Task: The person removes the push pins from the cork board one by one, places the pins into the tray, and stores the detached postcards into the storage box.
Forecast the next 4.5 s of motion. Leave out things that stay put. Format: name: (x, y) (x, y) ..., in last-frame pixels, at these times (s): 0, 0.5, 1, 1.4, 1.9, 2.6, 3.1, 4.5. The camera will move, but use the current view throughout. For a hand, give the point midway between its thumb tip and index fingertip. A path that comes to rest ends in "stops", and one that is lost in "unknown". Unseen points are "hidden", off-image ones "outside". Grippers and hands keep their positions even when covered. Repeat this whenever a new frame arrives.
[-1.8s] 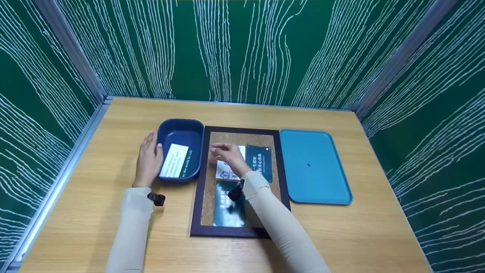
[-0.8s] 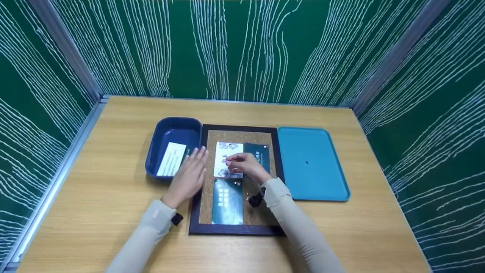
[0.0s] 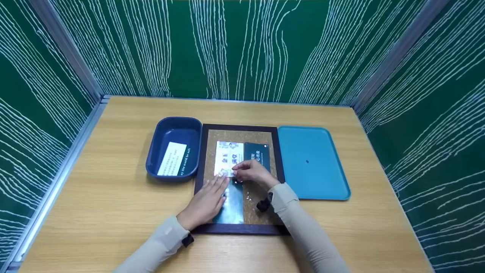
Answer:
left hand: (237, 187) (243, 197) (244, 202) stops
right hand: (244, 170) (248, 175) (247, 178) (246, 181) stops

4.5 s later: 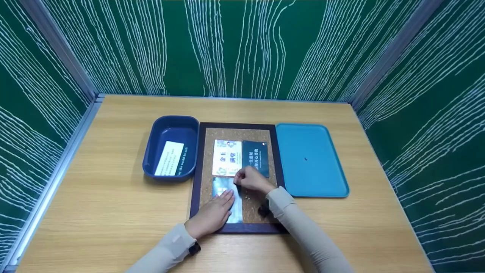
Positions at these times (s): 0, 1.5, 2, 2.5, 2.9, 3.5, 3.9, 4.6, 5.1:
small metal push pin: (237, 180) (238, 180) (238, 180) (240, 178) (245, 174) (255, 168) (262, 164) (276, 157) (286, 154)
right hand: (246, 181) (247, 181) (248, 179) (251, 176) (256, 172) (266, 165) (273, 161) (287, 155) (297, 152)

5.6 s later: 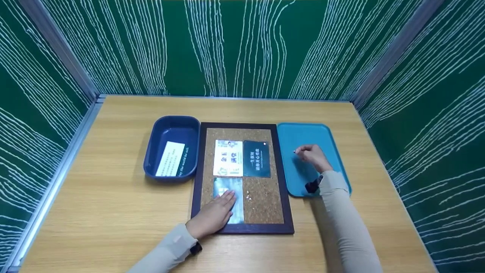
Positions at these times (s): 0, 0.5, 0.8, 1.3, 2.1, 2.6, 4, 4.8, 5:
small metal push pin: (295, 152) (300, 150) (303, 151) (307, 155) (309, 158) (309, 158) (311, 157) hidden hidden
right hand: (306, 151) (311, 150) (315, 151) (319, 153) (321, 155) (320, 156) (324, 154) (315, 145) (312, 144)

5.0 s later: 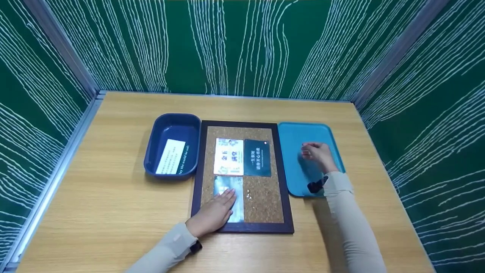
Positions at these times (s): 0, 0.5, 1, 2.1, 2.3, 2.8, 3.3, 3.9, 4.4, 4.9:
right hand: (313, 143) (300, 144) (285, 151) (259, 172) (258, 173) (257, 173) (257, 173) (256, 174) stops

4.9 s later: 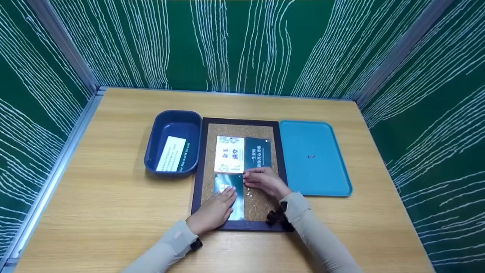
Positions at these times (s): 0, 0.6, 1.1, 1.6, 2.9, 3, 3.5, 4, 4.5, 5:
right hand: (254, 173) (251, 176) (250, 181) stops

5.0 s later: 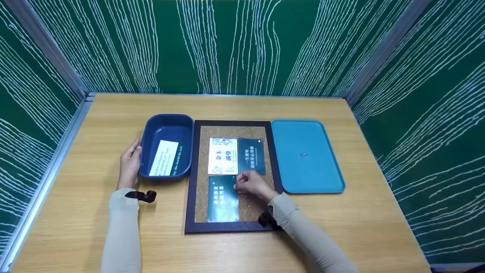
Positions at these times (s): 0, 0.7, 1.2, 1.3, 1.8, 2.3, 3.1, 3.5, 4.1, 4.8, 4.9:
glossy teal postcard with white Chinese text: (224, 199) (223, 199) (223, 199) (223, 199) (223, 198) (223, 197) (221, 191) (219, 185) (210, 179) (198, 167) (196, 164)
right hand: (246, 184) (245, 184) (245, 184) (246, 184) (246, 184) (245, 182) (244, 176) (241, 170) (235, 163) (223, 151) (222, 149)

